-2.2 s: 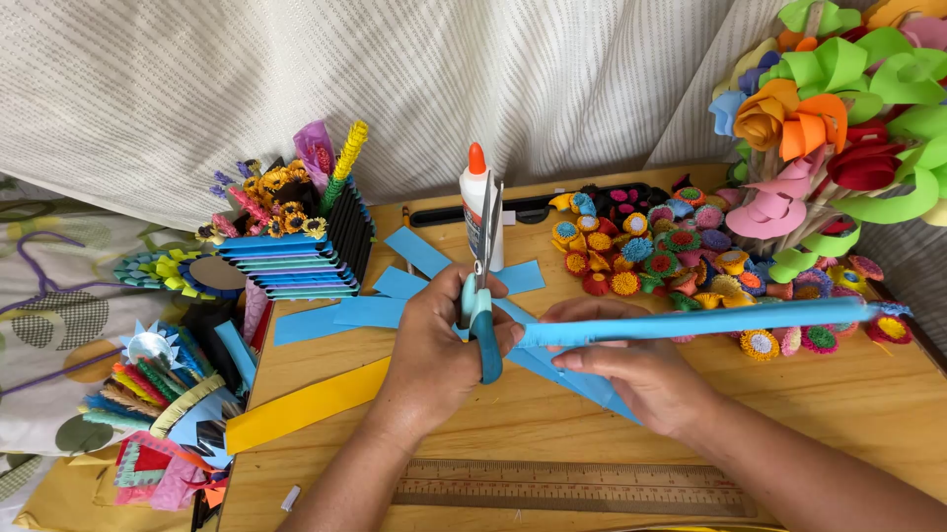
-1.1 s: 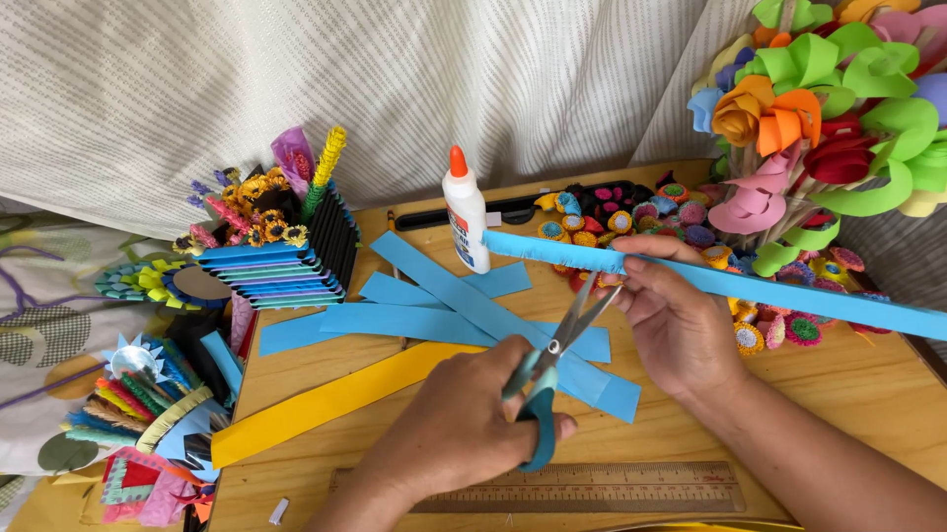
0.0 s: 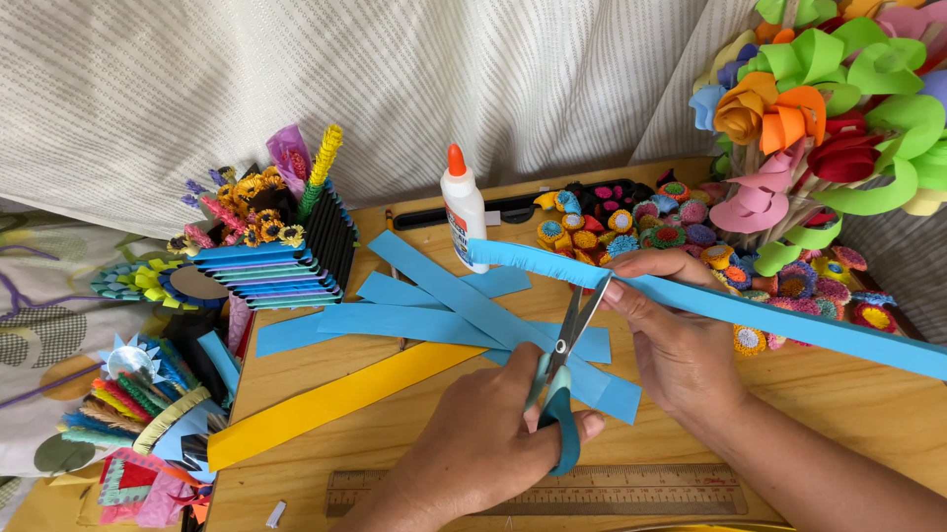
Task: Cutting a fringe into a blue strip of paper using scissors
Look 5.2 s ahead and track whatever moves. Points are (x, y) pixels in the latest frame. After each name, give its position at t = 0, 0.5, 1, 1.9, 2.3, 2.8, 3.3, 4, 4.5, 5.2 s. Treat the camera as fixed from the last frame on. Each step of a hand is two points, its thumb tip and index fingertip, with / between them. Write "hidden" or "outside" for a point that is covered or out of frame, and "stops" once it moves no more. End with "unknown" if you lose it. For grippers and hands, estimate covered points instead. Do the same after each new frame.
right hand: (609, 291)/(620, 274) (606, 298)/(620, 280) (607, 297)/(623, 282) (610, 296)/(626, 281) (600, 307)/(628, 290) (597, 310)/(623, 291) (598, 311)/(622, 292) (605, 316)/(639, 295) (602, 308)/(631, 288) (595, 304)/(587, 293)

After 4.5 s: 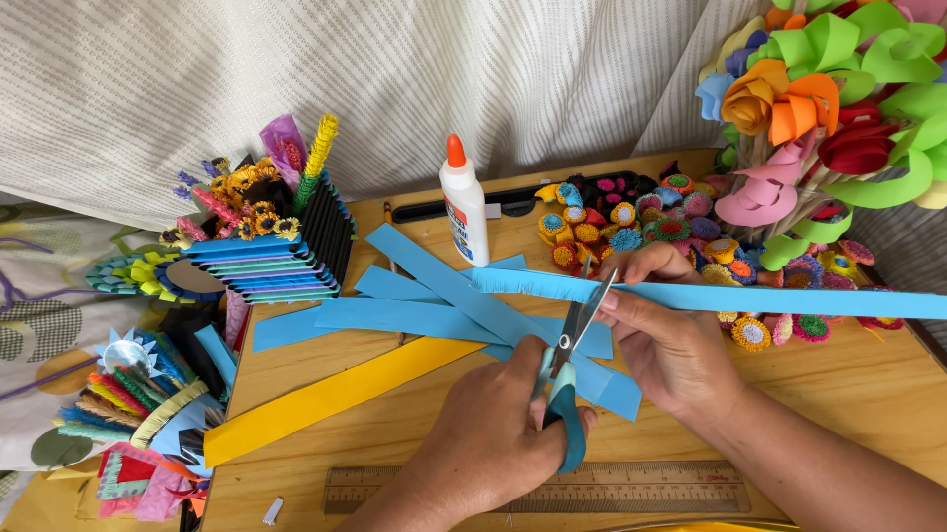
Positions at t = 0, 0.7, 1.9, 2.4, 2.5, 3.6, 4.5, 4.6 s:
left hand: (583, 416)/(542, 394) (583, 410)/(539, 385) (580, 408)/(537, 390) (579, 408)/(540, 388) (578, 409)/(539, 390) (575, 404)/(550, 381) (555, 410)/(547, 388) (563, 407)/(548, 389)
right hand: (604, 303)/(633, 284) (597, 300)/(589, 288) (595, 299)/(590, 308) (601, 297)/(597, 286) (600, 298)/(598, 286) (598, 297)/(593, 284) stops

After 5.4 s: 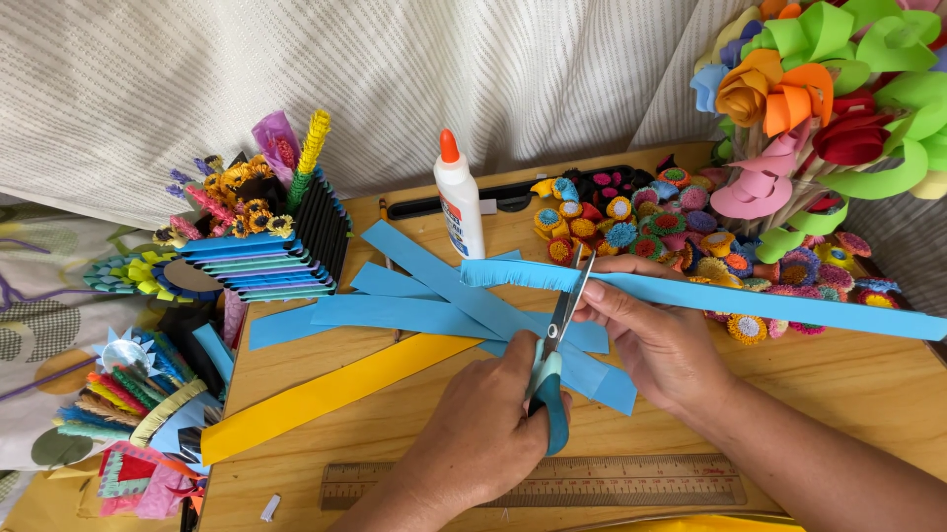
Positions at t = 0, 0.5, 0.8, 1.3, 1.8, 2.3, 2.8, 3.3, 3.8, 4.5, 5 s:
teal-handled scissors: (552, 337) (554, 335) (534, 326) (554, 340) (559, 342) stops
folded blue paper strip with fringe: (678, 293) (678, 291) (674, 278) (670, 280) (656, 291) (651, 292) (649, 292) stops
left hand: (560, 399)/(538, 383) (558, 401)/(540, 388) (536, 389)/(519, 378) (556, 414)/(537, 388) (578, 410)/(551, 385) stops
right hand: (589, 289)/(583, 283) (591, 287)/(586, 282) (618, 271)/(609, 253) (615, 280)/(614, 257) (599, 295)/(609, 270) (594, 297)/(604, 274) stops

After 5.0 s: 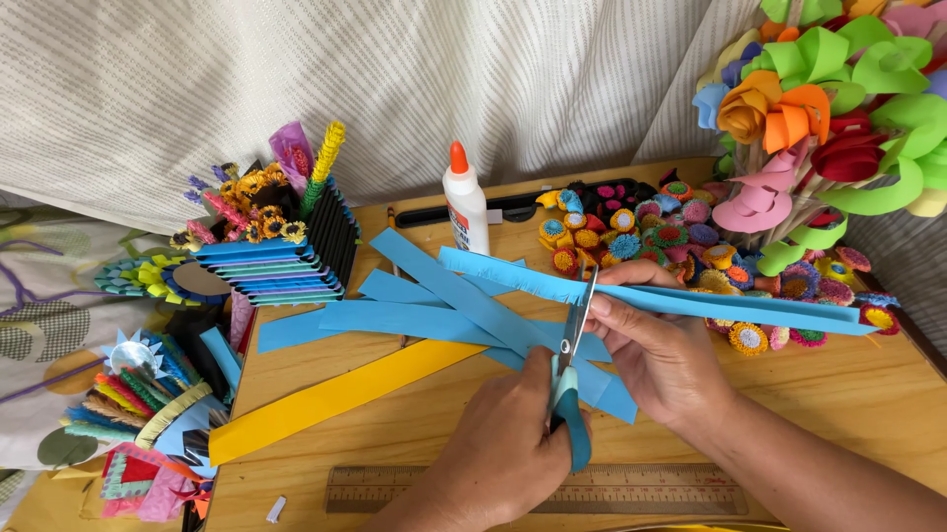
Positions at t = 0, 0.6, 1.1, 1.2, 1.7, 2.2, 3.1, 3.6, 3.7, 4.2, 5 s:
folded blue paper strip with fringe: (648, 300) (645, 299) (645, 301) (642, 299) (640, 300) (637, 298) (632, 297) stops

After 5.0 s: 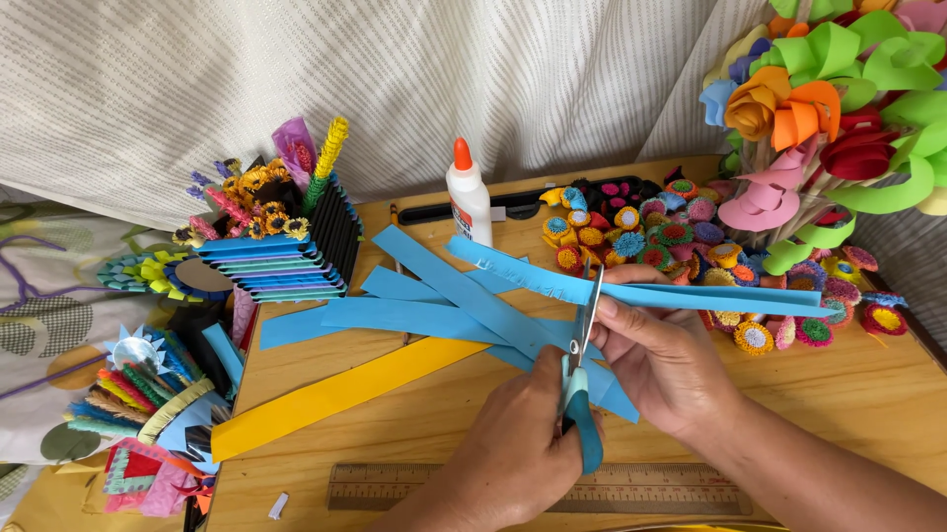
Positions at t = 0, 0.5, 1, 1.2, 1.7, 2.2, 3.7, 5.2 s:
left hand: (595, 415)/(574, 396) (591, 415)/(572, 399) (594, 415)/(573, 398) (585, 409)/(567, 398) (590, 411)/(571, 400) (587, 416)/(571, 397) (558, 419)/(563, 394) (585, 410)/(569, 389)
right hand: (601, 306)/(608, 281) (601, 306)/(610, 282) (605, 306)/(613, 284) (605, 305)/(611, 282) (603, 304)/(613, 282) (602, 303)/(610, 282) (615, 294)/(625, 284) (619, 296)/(631, 288)

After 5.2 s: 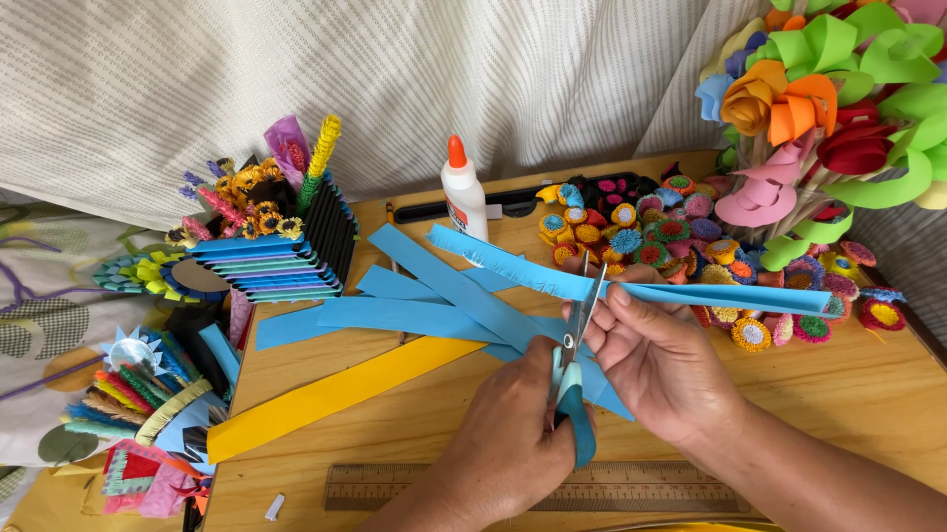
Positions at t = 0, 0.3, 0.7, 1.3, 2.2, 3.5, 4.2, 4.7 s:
left hand: (581, 410)/(565, 389) (580, 408)/(566, 387) (566, 416)/(561, 391) (561, 417)/(561, 390) (563, 416)/(557, 394) (569, 412)/(562, 389) (551, 417)/(557, 392) (567, 410)/(561, 388)
right hand: (615, 295)/(627, 287) (615, 296)/(623, 286) (609, 294)/(621, 287) (602, 303)/(599, 291) (601, 303)/(596, 289) (601, 298)/(594, 292) (612, 288)/(608, 290) (609, 295)/(609, 283)

